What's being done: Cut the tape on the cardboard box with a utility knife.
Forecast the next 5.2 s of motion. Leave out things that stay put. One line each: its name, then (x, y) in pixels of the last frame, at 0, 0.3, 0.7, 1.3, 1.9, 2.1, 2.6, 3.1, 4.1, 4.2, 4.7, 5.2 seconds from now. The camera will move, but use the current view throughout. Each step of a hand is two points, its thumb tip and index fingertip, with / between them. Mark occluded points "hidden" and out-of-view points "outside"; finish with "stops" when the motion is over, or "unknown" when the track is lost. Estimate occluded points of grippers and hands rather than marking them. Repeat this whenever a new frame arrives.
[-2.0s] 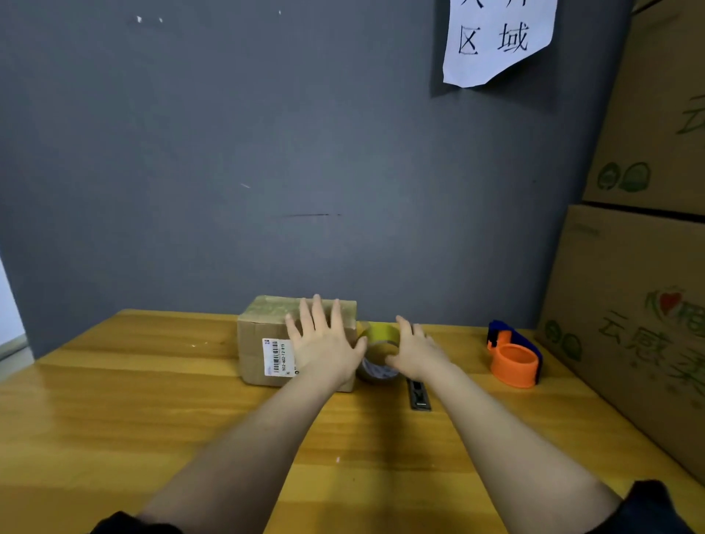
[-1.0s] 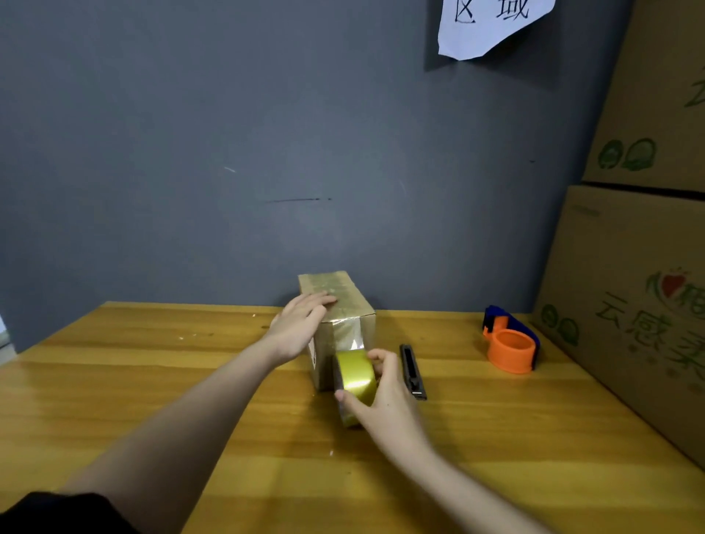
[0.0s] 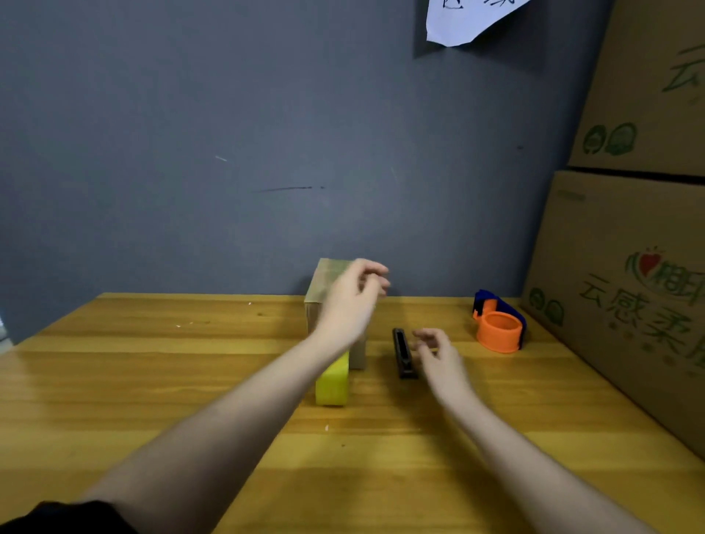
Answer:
black utility knife: (403, 352) (403, 352) (423, 369) (434, 370) (436, 368) (437, 372) (444, 371) (450, 374) (387, 336) (375, 338) (363, 337) (351, 335)
left hand: (370, 275)/(384, 270) (409, 352)/(412, 359) (411, 361)/(423, 363) (424, 365)/(436, 368) (413, 357)/(430, 352) (416, 360)/(433, 359) (431, 369)/(446, 375) (424, 365)/(434, 353) (342, 349)/(318, 289) stops
right hand: (417, 343)/(411, 333) (427, 356)/(416, 349) (418, 370)/(416, 374) (437, 388)/(422, 379) (439, 383)/(437, 392) (438, 385)/(430, 388) (441, 375)/(453, 403) (444, 363)/(435, 373) (389, 339)/(386, 340) (382, 341)/(385, 335) (387, 357)/(396, 342) (402, 353)/(389, 335)

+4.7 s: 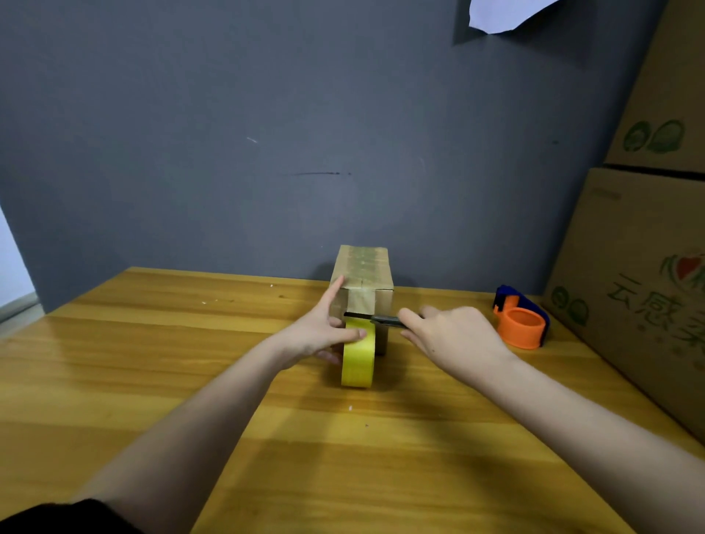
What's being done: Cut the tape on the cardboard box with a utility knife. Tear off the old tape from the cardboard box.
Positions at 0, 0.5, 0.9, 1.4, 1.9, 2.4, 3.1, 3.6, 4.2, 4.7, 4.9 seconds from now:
small cardboard box: (362, 294) (362, 294) (362, 294) (362, 294) (362, 294) (362, 294) (363, 295) (364, 295) (371, 311) (369, 331) (370, 332)
yellow tape roll: (358, 353) (358, 353) (357, 353) (389, 373) (453, 371) (459, 367) stops
black utility knife: (394, 322) (382, 318) (409, 326) (477, 365) (511, 382) (515, 384) (527, 404) stops
left hand: (369, 331)/(345, 272) (372, 331)/(347, 271) (370, 333)/(342, 270) (395, 340)/(388, 324) (478, 414)/(482, 381) (490, 406)/(482, 379) (352, 303)/(353, 270) (347, 284)/(362, 270) (348, 300)/(373, 284) (351, 310)/(369, 304) (357, 312)/(370, 305)
right hand: (414, 344)/(424, 329) (429, 341)/(417, 322) (455, 350)/(446, 331) (475, 356)/(469, 363) (510, 389)/(517, 377) (511, 385)/(523, 378) (367, 315)/(364, 324) (366, 299)/(363, 310) (377, 302)/(368, 314) (379, 345)/(369, 360) (379, 345)/(368, 359)

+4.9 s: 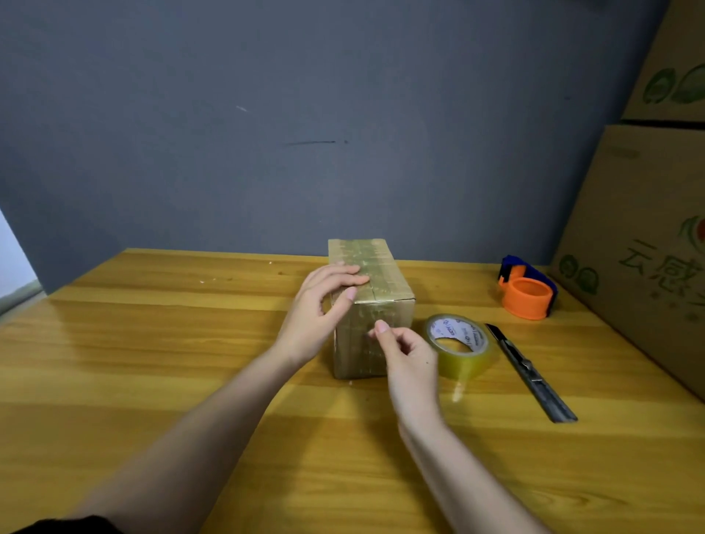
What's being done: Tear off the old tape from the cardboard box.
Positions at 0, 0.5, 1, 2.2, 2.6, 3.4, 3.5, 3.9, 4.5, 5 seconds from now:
small cardboard box: (370, 306) (369, 307) (369, 307) (370, 306) (368, 305) (370, 306) (370, 306) (369, 306) (363, 297) (353, 285)
left hand: (354, 285)/(368, 278) (370, 303)/(369, 279) (372, 337)/(368, 275) (386, 335)/(355, 274) (366, 298)/(356, 278) (365, 329)/(356, 276) (360, 309)/(355, 277) (364, 312)/(354, 276) (358, 330)/(344, 257) (352, 322)/(309, 270)
right hand: (378, 319)/(367, 334) (376, 322)/(372, 351) (403, 306)/(411, 304) (381, 328)/(388, 276) (377, 298)/(388, 279) (368, 335)/(389, 278) (373, 314)/(390, 278) (371, 309)/(391, 279) (372, 314)/(376, 266) (366, 314)/(379, 245)

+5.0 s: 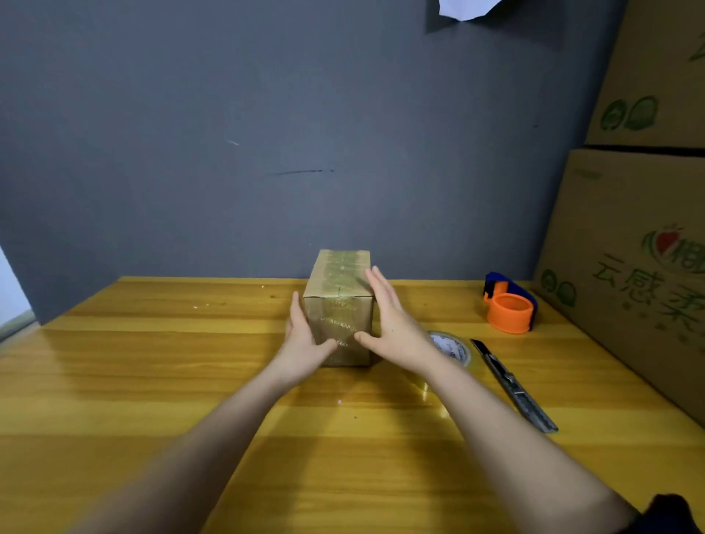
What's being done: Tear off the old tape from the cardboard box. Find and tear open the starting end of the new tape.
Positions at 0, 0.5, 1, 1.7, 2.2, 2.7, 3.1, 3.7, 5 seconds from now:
yellow tape roll: (449, 351) (441, 358) (431, 337) (428, 342) (430, 345) (428, 346) (428, 346) (444, 347) (432, 345)
left hand: (340, 341)/(298, 292) (453, 402)/(436, 372) (451, 365)/(440, 339) (419, 337)/(435, 342) (422, 349)/(443, 340) (414, 346)/(444, 349) (413, 342)/(443, 352) (439, 366)/(456, 340) (416, 342)/(448, 341)
right hand: (353, 333)/(363, 267) (466, 337)/(460, 324) (442, 332)/(447, 308) (425, 360)/(444, 306) (429, 356)/(445, 308) (428, 355)/(446, 307) (425, 357)/(444, 308) (455, 335)/(451, 319) (427, 357)/(453, 309)

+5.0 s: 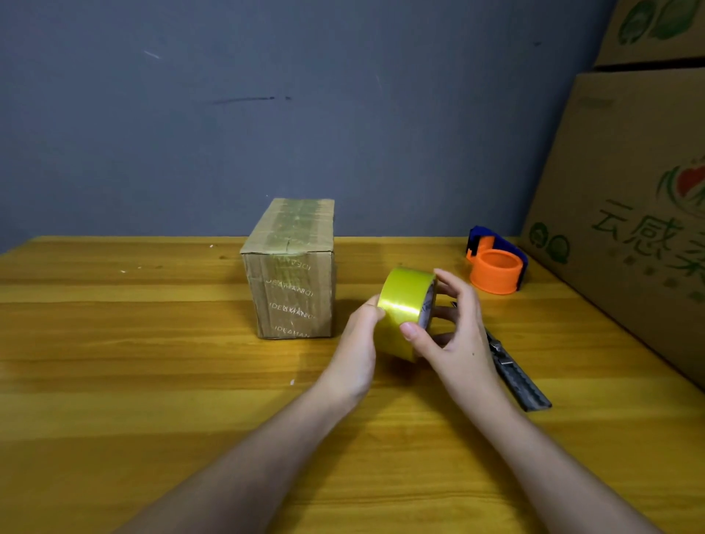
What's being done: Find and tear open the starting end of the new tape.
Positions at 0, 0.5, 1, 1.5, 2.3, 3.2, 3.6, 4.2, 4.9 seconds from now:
yellow tape roll: (404, 314) (403, 313) (404, 312) (405, 312) (382, 320) (384, 321) (392, 325) (397, 321) (407, 323)
left hand: (385, 309)/(425, 307) (379, 304)/(413, 297) (388, 305)/(417, 299) (388, 312)/(419, 297) (425, 343)/(394, 318) (422, 349)/(402, 316) (433, 355)/(404, 335) (425, 344)/(403, 329) (432, 342)/(418, 337)
right hand: (399, 327)/(434, 267) (397, 327)/(434, 265) (400, 324)/(434, 265) (402, 324)/(436, 263) (403, 322)/(399, 315) (399, 326)/(399, 305) (418, 310)/(420, 311) (410, 317)/(414, 316) (429, 305)/(433, 308)

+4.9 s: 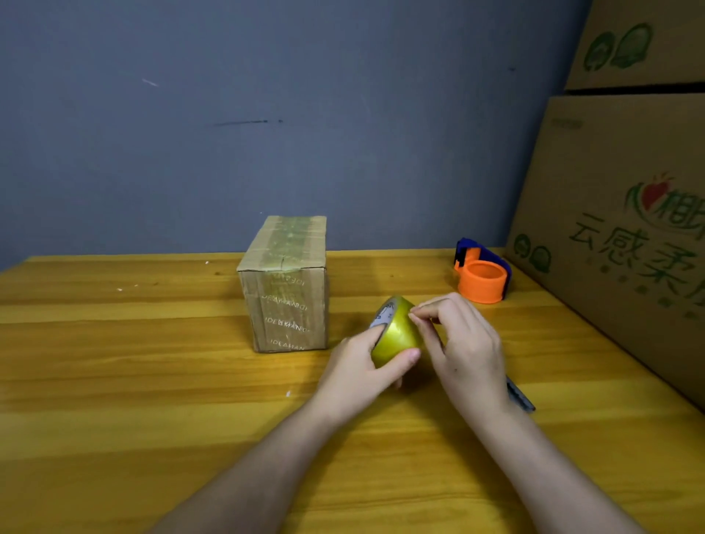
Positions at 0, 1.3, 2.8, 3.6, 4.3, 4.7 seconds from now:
yellow tape roll: (397, 334) (383, 356) (370, 372) (375, 373) (377, 373) (389, 385)
left hand: (420, 351)/(407, 347) (404, 357)/(396, 353) (386, 316)/(385, 344) (397, 248)/(390, 234) (394, 232)/(387, 242) (394, 226)/(390, 247)
right hand: (417, 316)/(421, 318) (406, 295)/(414, 293) (416, 234)/(414, 233) (385, 232)/(385, 223) (416, 247)/(413, 248) (420, 244)/(436, 229)

